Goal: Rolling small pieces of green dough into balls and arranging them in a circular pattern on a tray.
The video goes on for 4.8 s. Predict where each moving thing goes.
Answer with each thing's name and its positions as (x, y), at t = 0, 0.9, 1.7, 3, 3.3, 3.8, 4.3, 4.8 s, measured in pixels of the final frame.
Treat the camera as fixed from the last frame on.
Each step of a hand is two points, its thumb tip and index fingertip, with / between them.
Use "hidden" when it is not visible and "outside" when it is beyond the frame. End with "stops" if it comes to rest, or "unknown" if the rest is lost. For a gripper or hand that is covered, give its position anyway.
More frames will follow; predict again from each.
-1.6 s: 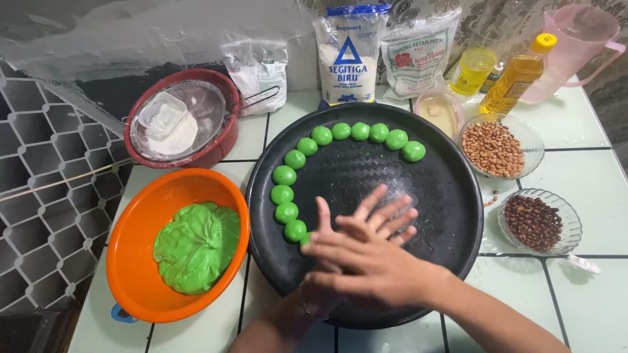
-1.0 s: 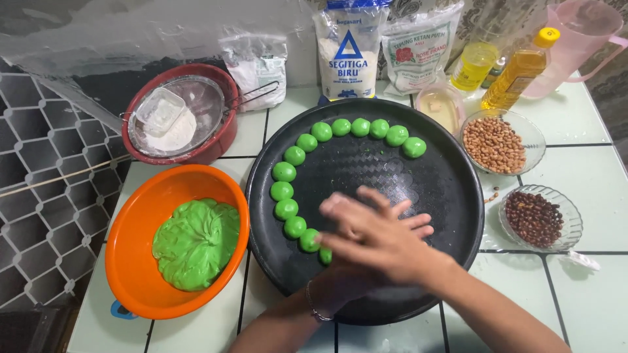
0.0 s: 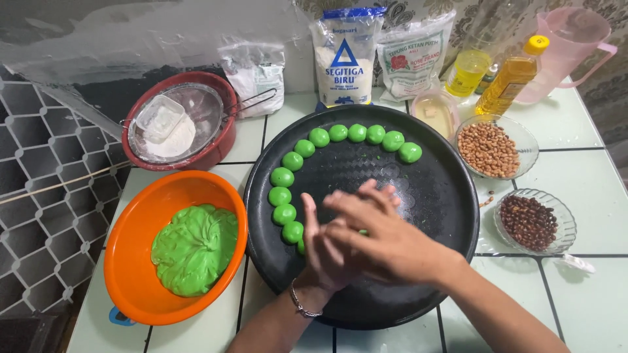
green dough ball: (363, 233) (354, 245) (363, 235) (359, 238) (364, 245) (363, 247) (351, 249) hidden
left hand: (310, 195)/(373, 181) (306, 197)/(375, 178) (310, 195)/(379, 182) (323, 197)/(378, 181) (319, 194)/(391, 191) (311, 193)/(380, 180) (363, 201)/(427, 160) (316, 199)/(378, 180)
right hand: (345, 262)/(322, 237) (344, 282)/(315, 254) (351, 271)/(324, 241) (347, 274)/(318, 241) (340, 250)/(325, 221) (344, 251)/(324, 227) (332, 279)/(301, 265) (337, 277)/(304, 260)

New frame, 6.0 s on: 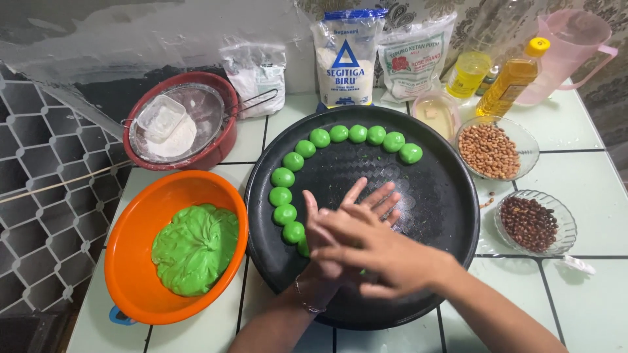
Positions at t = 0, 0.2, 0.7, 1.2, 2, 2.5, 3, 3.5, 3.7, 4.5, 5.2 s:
green dough ball: (362, 269) (364, 264) (369, 252) (365, 234) (368, 243) (361, 261) (365, 254) (369, 246) (371, 243) (372, 239) hidden
left hand: (306, 193)/(370, 174) (324, 200)/(382, 185) (317, 197)/(381, 181) (310, 197)/(381, 180) (310, 187)/(387, 182) (308, 186)/(380, 177) (336, 195)/(390, 187) (328, 202)/(383, 186) (312, 188)/(383, 180) (326, 195)/(397, 193) (330, 202)/(376, 183)
right hand: (351, 284)/(315, 251) (340, 245)/(317, 236) (348, 248)/(330, 232) (347, 251)/(328, 237) (348, 254)/(329, 220) (347, 266)/(319, 237) (341, 277)/(308, 254) (343, 261)/(312, 248) (351, 253)/(331, 222) (351, 246)/(335, 214) (341, 255)/(312, 246)

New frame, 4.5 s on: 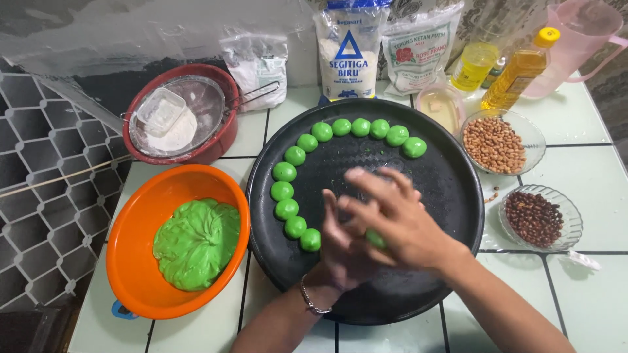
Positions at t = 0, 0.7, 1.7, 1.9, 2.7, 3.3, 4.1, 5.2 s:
left hand: (330, 193)/(401, 192) (333, 200)/(379, 182) (310, 188)/(376, 176) (326, 192)/(392, 181) (316, 187)/(386, 178) (328, 196)/(392, 182) (313, 190)/(369, 171) (320, 187)/(383, 182)
right hand: (355, 245)/(339, 213) (345, 254)/(315, 245) (355, 237)/(334, 223) (335, 271)/(311, 269) (353, 254)/(327, 236) (342, 261)/(311, 253) (340, 287)/(311, 252) (358, 250)/(337, 222)

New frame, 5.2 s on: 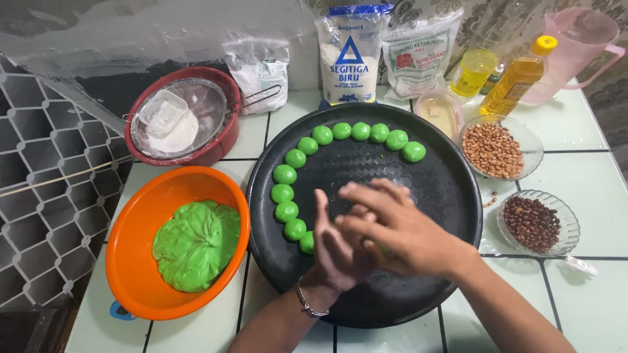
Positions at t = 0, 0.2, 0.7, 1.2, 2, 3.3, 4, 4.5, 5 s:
green dough ball: (383, 249) (380, 247) (374, 243) (367, 238) (374, 246) (344, 227) (405, 178) (426, 166) (428, 164)
left hand: (322, 189)/(386, 184) (336, 200)/(396, 189) (342, 196)/(401, 188) (326, 210)/(364, 195) (329, 187)/(406, 188) (282, 179)/(340, 156) (300, 181)/(336, 171) (359, 233)/(350, 206) (359, 233)/(350, 210)
right hand: (360, 252)/(340, 224) (345, 265)/(313, 260) (349, 246)/(321, 232) (386, 242)/(366, 193) (397, 214)/(366, 196) (354, 239)/(334, 212) (398, 188)/(396, 167) (421, 177)/(423, 162) (428, 171)/(433, 151)

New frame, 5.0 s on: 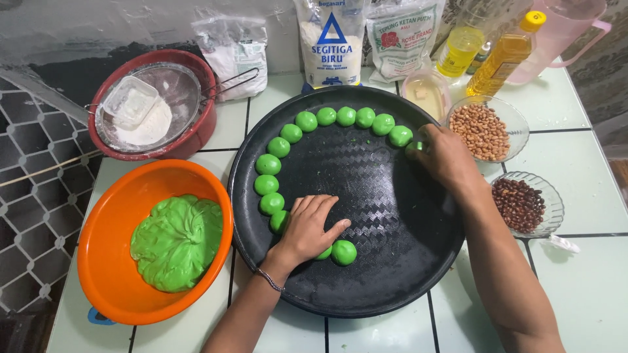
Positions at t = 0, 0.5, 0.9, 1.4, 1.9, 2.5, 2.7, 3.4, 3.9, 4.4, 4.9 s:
small lump of green dough: hidden hidden hidden hidden hidden hidden hidden hidden hidden (155, 238) (145, 230)
left hand: (348, 223)/(337, 199) (348, 224)/(337, 199) (345, 222)/(336, 199) (311, 212)/(305, 191) (311, 211)/(306, 192) (312, 211)/(308, 191) (308, 212)/(304, 191) (212, 234)/(196, 208) (175, 241)/(182, 235) (157, 237)/(158, 224) (147, 227)/(145, 208)
right hand: (415, 155)/(420, 135) (428, 147)/(425, 136) (425, 149)/(420, 144) (425, 157)/(419, 154) (423, 156)/(421, 150) (414, 149)/(435, 116) (414, 148)/(439, 114) (260, 244)/(242, 222) (186, 250)/(163, 218) (146, 275)/(166, 215) (165, 238)/(169, 223)

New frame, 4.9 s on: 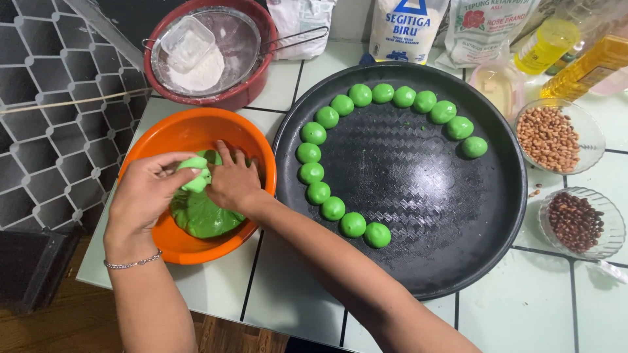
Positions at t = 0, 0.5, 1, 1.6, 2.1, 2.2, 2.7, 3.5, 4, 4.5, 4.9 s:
small lump of green dough: (194, 175) (190, 149) (190, 154) (195, 164) (198, 172) (199, 173) (189, 146) (410, 164) (385, 170) (372, 173) (373, 174)
left hand: (198, 172)/(196, 154) (186, 168)/(178, 130) (199, 156)/(187, 149) (222, 182)/(219, 178) (202, 171)/(208, 165) (201, 172)/(209, 165) (182, 159)/(189, 128) (394, 171)/(399, 145) (392, 150)/(399, 155) (380, 157)/(406, 141) (384, 150)/(402, 139)
right hand: (208, 187)/(212, 173) (184, 188)/(204, 164) (201, 167)/(200, 153) (223, 132)/(217, 118) (199, 193)/(210, 146) (204, 189)/(211, 161) (194, 169)/(201, 130) (409, 145)/(398, 132) (469, 138)/(456, 121) (523, 107)/(504, 96) (524, 77)/(522, 75)

